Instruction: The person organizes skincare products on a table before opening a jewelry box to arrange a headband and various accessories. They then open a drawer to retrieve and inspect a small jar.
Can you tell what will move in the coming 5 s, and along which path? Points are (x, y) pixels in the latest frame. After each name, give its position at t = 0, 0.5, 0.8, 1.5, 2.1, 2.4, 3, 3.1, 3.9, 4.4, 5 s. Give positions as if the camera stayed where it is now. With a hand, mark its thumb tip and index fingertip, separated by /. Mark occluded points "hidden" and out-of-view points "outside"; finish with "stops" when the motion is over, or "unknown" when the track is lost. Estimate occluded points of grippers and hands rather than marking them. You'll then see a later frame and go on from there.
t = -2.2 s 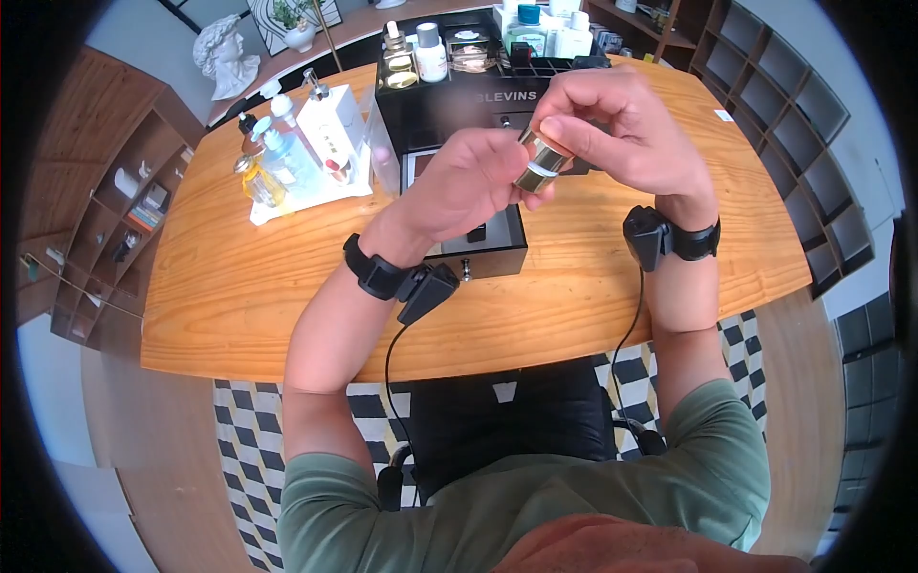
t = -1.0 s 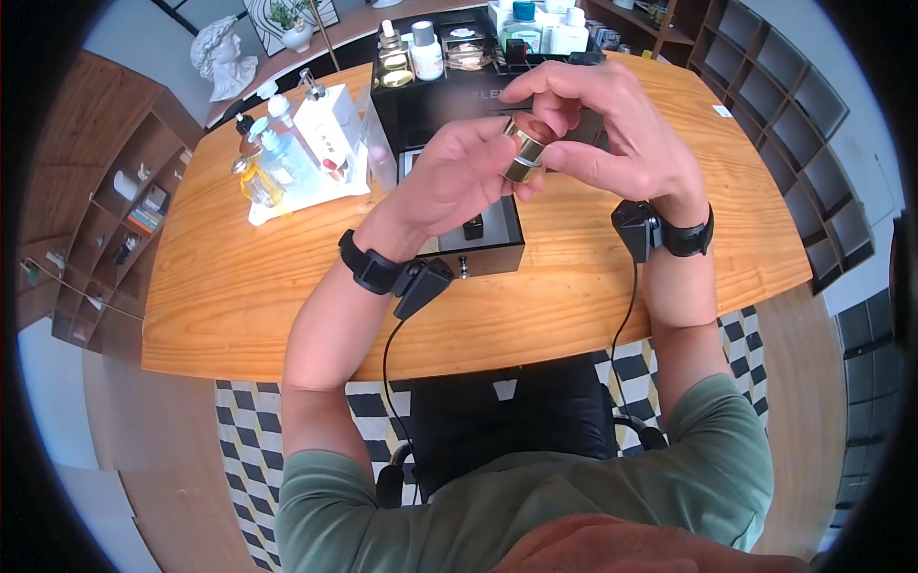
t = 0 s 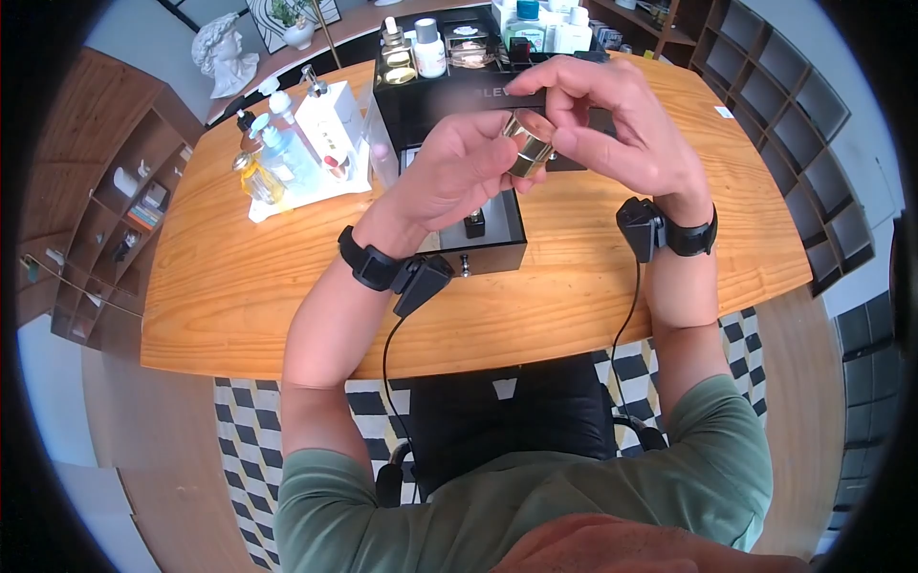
small gold cosmetic jar: (528, 145) (523, 143) (522, 140) (513, 132) (490, 189) (485, 218) (483, 227) (484, 228) (489, 231) (497, 236) hidden
left hand: (501, 139)/(548, 134) (501, 146)/(546, 136) (517, 145)/(543, 141) (516, 147)/(527, 125) (447, 75)/(451, 73) (468, 93)/(465, 85) (480, 101)/(475, 102) (481, 102)/(476, 103) (481, 117)/(478, 113) (474, 217)/(493, 192) (451, 194)/(454, 177)
right hand: (549, 132)/(535, 111) (539, 143)/(534, 120) (534, 145)/(532, 117) (532, 143)/(525, 108) (495, 188)/(494, 172) (496, 216)/(494, 202) (499, 229)/(495, 220) (498, 231)/(493, 225) (499, 226)/(486, 220) (546, 196)/(535, 172) (507, 219)/(502, 218)

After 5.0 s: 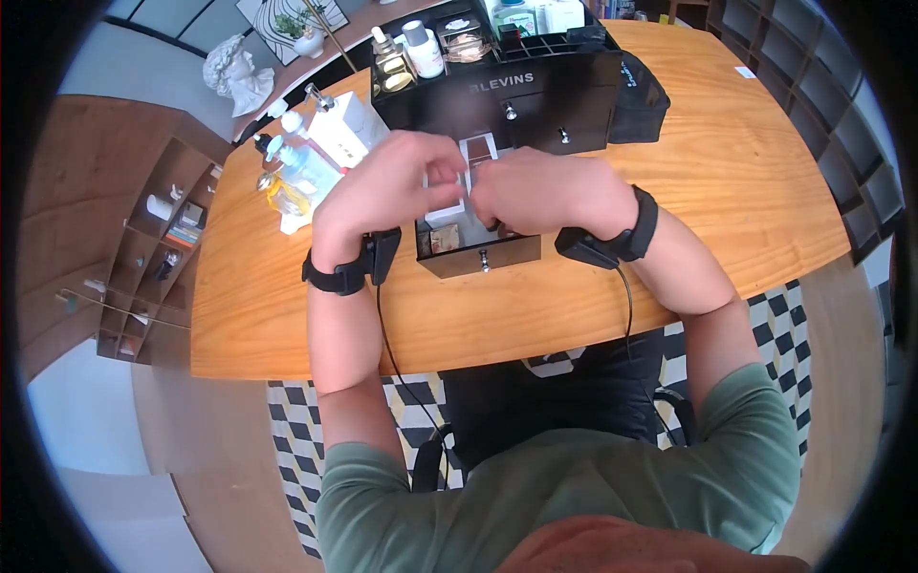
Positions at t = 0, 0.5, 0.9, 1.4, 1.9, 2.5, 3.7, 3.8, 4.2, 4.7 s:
left hand: (455, 195)/(457, 178) (402, 186)/(395, 192) (418, 205)/(412, 207) stops
right hand: (516, 212)/(512, 212) (516, 216)/(509, 217) (514, 216)/(503, 220) (507, 209)/(504, 211) (507, 211)/(501, 217) (499, 227)/(502, 223) (506, 223)/(501, 222) (504, 222)/(500, 220) (498, 221)/(505, 218) (498, 223)/(490, 220)

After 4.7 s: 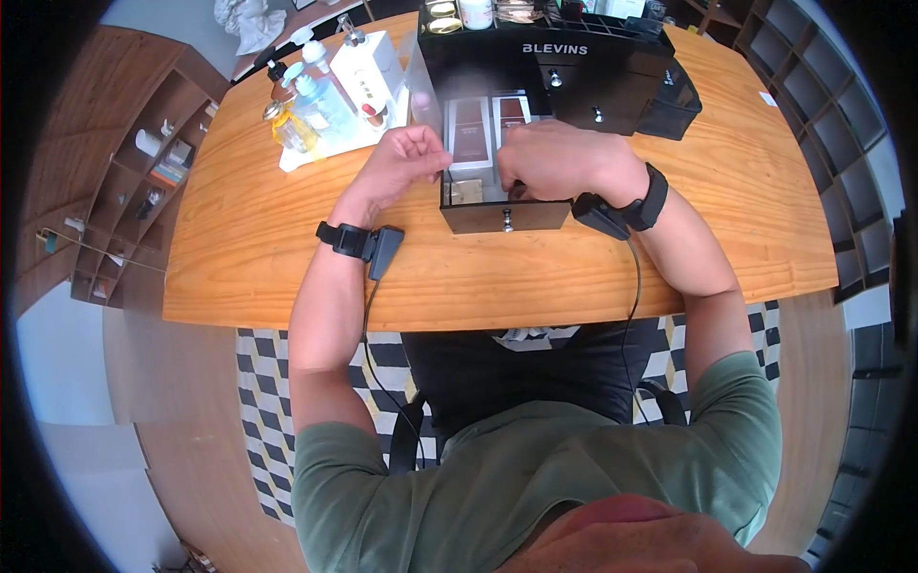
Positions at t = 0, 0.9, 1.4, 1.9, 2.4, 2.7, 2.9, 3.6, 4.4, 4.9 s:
black drawer holding brown-and-white boxes: (499, 172) (501, 153) (493, 119) stops
black drawer holding red fabric and silver box: (597, 110) (597, 110) (597, 111) (596, 112) (596, 113) (597, 116) (599, 122) (616, 144) (613, 159) (610, 180)
left hand: (450, 158)/(440, 158) (444, 161)/(429, 158) (453, 161)/(457, 143) (459, 173)/(472, 132) (458, 176)/(472, 138) (455, 176)/(470, 140) (454, 173)/(468, 139) (448, 166)/(460, 138) stops
right hand: (528, 186)/(520, 181) (531, 175)/(540, 161) (525, 123)/(533, 107) (525, 91)/(541, 87) (599, 117)/(618, 129) (603, 120)/(609, 128) (607, 135)/(618, 142) (634, 190)/(653, 189) (642, 216)/(651, 203) (633, 205)/(634, 199)

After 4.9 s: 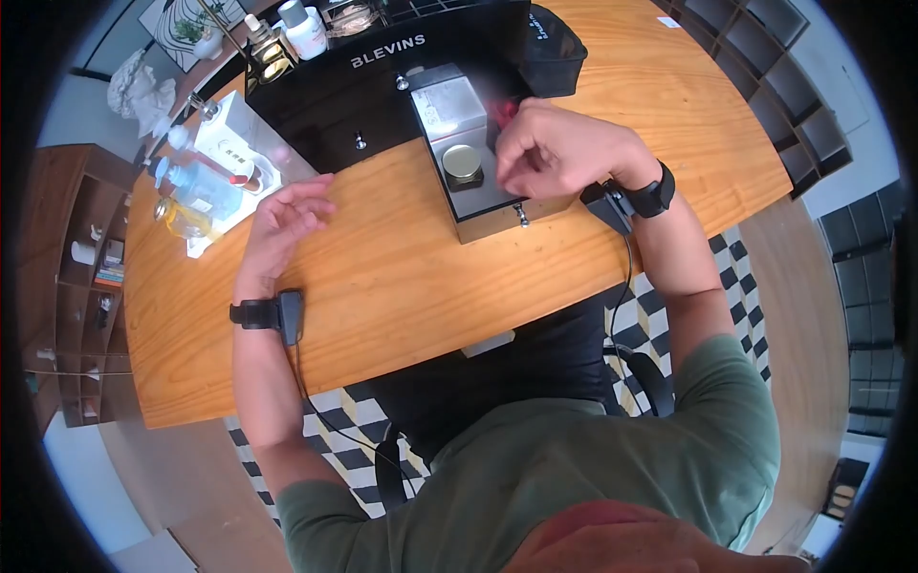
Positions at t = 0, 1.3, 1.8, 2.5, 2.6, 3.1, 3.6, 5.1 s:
black drawer holding red fabric and silver box: (485, 158) (485, 158) (485, 158) (471, 163) (467, 161) (458, 123) (440, 130) (440, 130)
square brown glass jar: (463, 173) (471, 165) (335, 242) (327, 206) (330, 208) (330, 208) (341, 214) (372, 225)
round gold lid with white lining: (460, 160) (472, 148) (333, 220) (320, 185) (325, 187) (326, 187) (336, 194) (368, 206)
left hand: (315, 218)/(325, 186) (313, 220)/(322, 195) (321, 250)/(329, 199) (320, 220)/(316, 175) (323, 222)/(320, 177) (329, 226)/(324, 178) (342, 238)/(332, 182) (370, 247)/(358, 205)
right hand: (517, 194)/(516, 186) (500, 157)/(477, 141) (353, 241)/(316, 216) (509, 224)/(502, 200) (503, 216)/(498, 197) (480, 137)/(474, 120) (363, 230)/(344, 185) (381, 236)/(371, 193)

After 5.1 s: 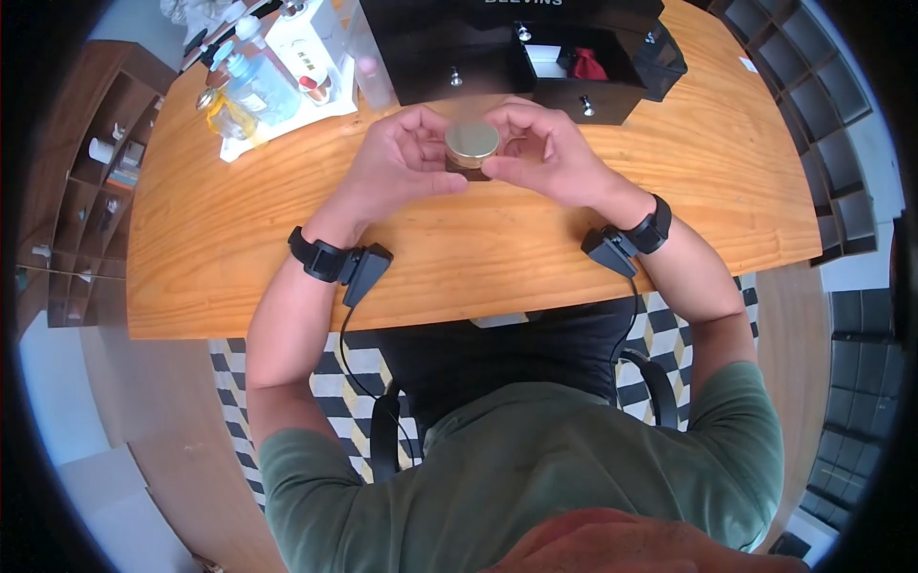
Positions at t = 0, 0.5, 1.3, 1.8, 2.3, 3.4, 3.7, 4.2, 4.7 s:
square brown glass jar: (470, 162) (473, 168) (471, 171) (468, 174) (469, 176) (467, 180) (467, 179) (471, 186) (471, 192)
round gold lid with white lining: (472, 140) (475, 147) (465, 157) (462, 162) (463, 165) (458, 172) (458, 170) (461, 174) (462, 180)
left hand: (463, 184)/(460, 137) (463, 183)/(463, 132) (465, 190)/(477, 131) (466, 195)/(479, 139) (466, 195)/(480, 141) (464, 199)/(470, 156) (463, 201)/(467, 154) (456, 207)/(470, 159) (483, 193)/(488, 156)
right hand: (479, 176)/(475, 129) (480, 186)/(469, 148) (479, 195)/(472, 166) (473, 197)/(493, 173) (476, 200)/(479, 173) (475, 205)/(464, 170) (473, 205)/(465, 171) (482, 209)/(470, 176) (483, 206)/(467, 174)

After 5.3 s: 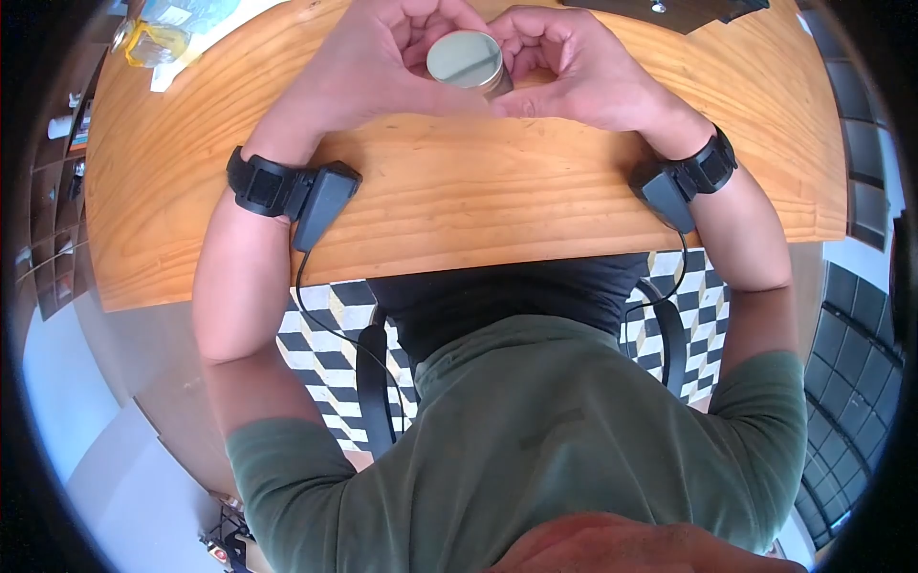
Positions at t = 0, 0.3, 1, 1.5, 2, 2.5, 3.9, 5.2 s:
square brown glass jar: (480, 80) (485, 77) (480, 77) (502, 90) (613, 242) (618, 256) (625, 267) (501, 110)
round gold lid with white lining: (463, 59) (465, 45) (431, 4) outside (422, 1) (433, 7) (443, 16) (441, 13)
left hand: (472, 108)/(484, 39) (473, 95)/(494, 23) outside outside outside outside/(476, 4) outside/(482, 13) outside
right hand: (498, 112)/(470, 58) (500, 113)/(485, 69) (502, 108)/(460, 42) (532, 135)/(481, 53) (673, 301)/(559, 196) (671, 301)/(571, 218) (682, 311)/(574, 228) (533, 149)/(482, 79)

